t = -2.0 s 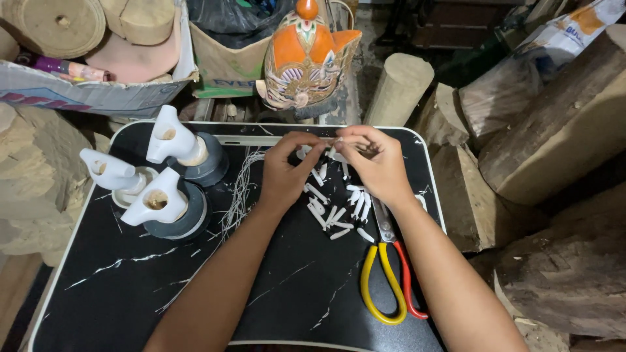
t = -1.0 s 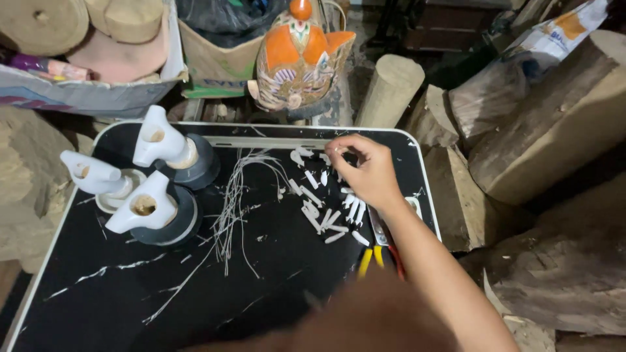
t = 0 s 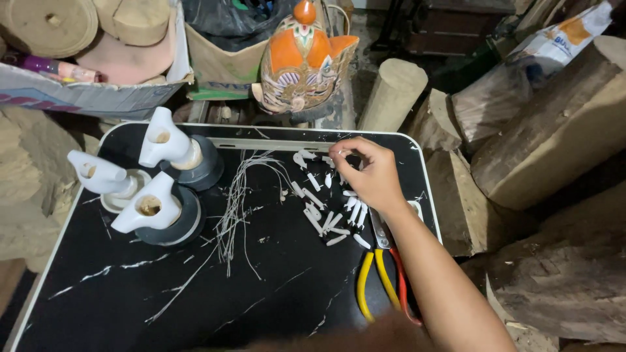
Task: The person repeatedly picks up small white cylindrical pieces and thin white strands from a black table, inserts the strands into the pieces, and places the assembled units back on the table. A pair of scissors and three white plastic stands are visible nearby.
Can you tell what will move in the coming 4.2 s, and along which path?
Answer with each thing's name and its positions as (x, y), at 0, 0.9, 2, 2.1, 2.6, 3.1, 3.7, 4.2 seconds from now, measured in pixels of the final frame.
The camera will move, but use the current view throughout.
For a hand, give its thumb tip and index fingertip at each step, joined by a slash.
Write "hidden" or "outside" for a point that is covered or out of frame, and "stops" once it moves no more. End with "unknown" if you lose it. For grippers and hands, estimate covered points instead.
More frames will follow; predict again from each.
small white cylindrical piece: hidden (314, 200) (318, 190) (314, 176) (289, 147) (301, 153) (290, 142) (306, 148)
left hand: (418, 310)/(420, 323) (310, 174)/(313, 168) (315, 189)/(311, 184) (312, 174)/(310, 170) (295, 150)/(292, 143) (305, 158)/(305, 147) (292, 150)/(281, 124) (302, 153)/(308, 139)

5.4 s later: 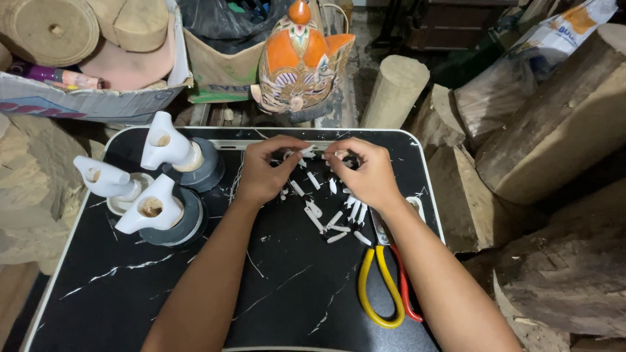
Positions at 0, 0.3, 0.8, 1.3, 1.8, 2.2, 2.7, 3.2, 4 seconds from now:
small white cylindrical piece: (305, 150) (307, 149) (307, 149) (309, 150) (313, 152) (318, 155) stops
left hand: (302, 152)/(310, 142) (302, 153)/(309, 142) (303, 153)/(310, 142) (307, 156)/(312, 140) (310, 156)/(315, 143) (313, 158)/(317, 146) (315, 158)/(317, 151) stops
right hand: (326, 155)/(325, 147) (327, 155)/(326, 146) (330, 152)/(328, 145) (328, 152)/(327, 144) (322, 155)/(322, 146) (317, 160)/(321, 145) stops

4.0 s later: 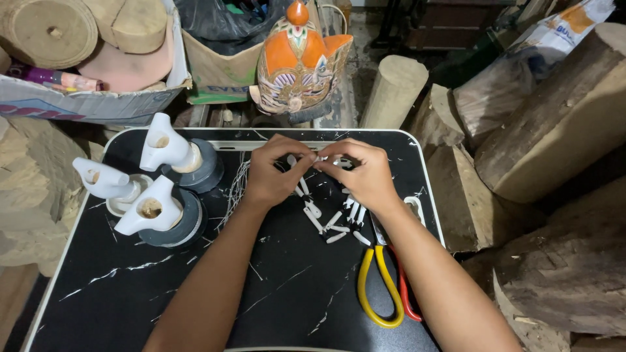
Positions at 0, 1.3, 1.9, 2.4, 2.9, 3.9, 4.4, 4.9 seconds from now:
thin white strand: hidden hidden hidden hidden (268, 147) (299, 89) (256, 94) (244, 82)
left hand: (313, 154)/(314, 152) (273, 148)/(285, 134) (264, 169)/(270, 168) (264, 161)/(270, 165) (263, 139)/(267, 134) (276, 112)/(278, 104) (238, 99)/(243, 90) (233, 103)/(238, 102)

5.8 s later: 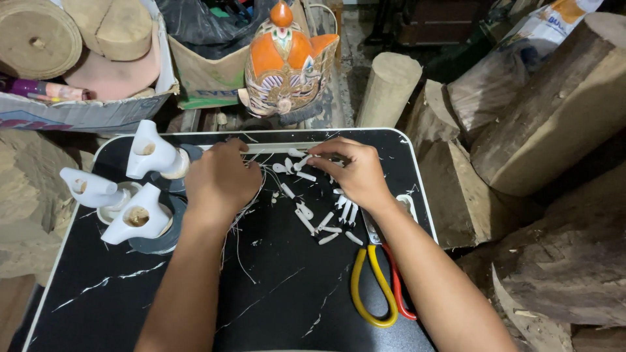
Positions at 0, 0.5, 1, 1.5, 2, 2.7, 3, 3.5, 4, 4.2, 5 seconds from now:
small white cylindrical piece: (302, 162) (301, 163) (302, 163) (301, 163) (302, 164) (297, 175) (296, 175) (300, 169) (300, 167) (300, 164) (304, 156)
thin white strand: hidden hidden (260, 163) (243, 127) (265, 131) (286, 159) (287, 157) (300, 152) (306, 148) (306, 146) hidden
left hand: (247, 166)/(245, 159) (242, 203)/(242, 202) (241, 163)/(251, 165) (228, 112)/(229, 107) (256, 116)/(260, 112) (282, 131)/(288, 131) (286, 135)/(291, 130) (295, 142)/(303, 130) (315, 181)/(307, 133) (318, 173)/(311, 138) (316, 166)/(310, 134)
right hand: (310, 160)/(308, 150) (309, 159)/(309, 150) (310, 160)/(309, 151) (309, 160)/(309, 149) (310, 161)/(309, 153) (304, 172)/(303, 164) (304, 170)/(302, 164) (308, 165)/(305, 159) (311, 162)/(308, 154) (312, 162)/(309, 154) (338, 159)/(316, 139)

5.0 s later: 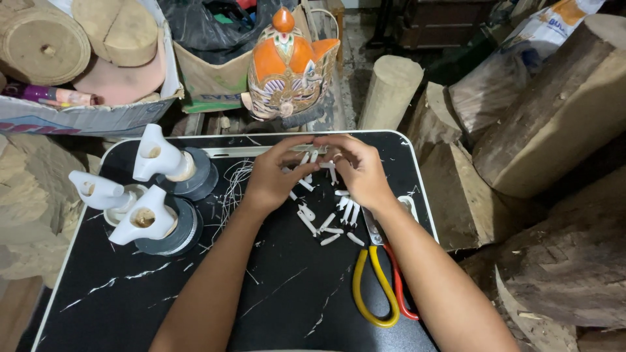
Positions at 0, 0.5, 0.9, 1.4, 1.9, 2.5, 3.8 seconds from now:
thin white strand: (324, 150) (324, 148) (324, 146) (342, 139) (347, 139) (317, 143) (317, 148)
left hand: (317, 167)/(312, 136) (313, 163)/(313, 144) (313, 159)/(310, 141) (309, 156)/(306, 138) (316, 161)/(307, 137) (314, 161)/(310, 143) (318, 168)/(314, 148)
right hand: (339, 160)/(317, 140) (341, 158)/(318, 139) (343, 150)/(324, 137) (359, 134)/(348, 123) (358, 134)/(351, 128) (315, 160)/(315, 147) (318, 161)/(317, 150)

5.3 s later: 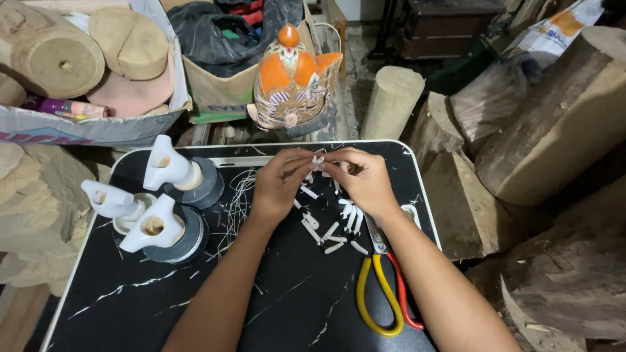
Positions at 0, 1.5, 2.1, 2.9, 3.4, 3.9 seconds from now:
small white cylindrical piece: (320, 161) hidden hidden (305, 163) stops
left hand: (314, 164)/(311, 153) (316, 166)/(318, 152) (311, 162)/(311, 151) (298, 154)/(296, 144) stops
right hand: (322, 165)/(321, 156) (320, 164)/(320, 158) (348, 156)/(329, 149) (350, 148)/(338, 134) (339, 149)/(341, 140) (337, 150)/(332, 141)

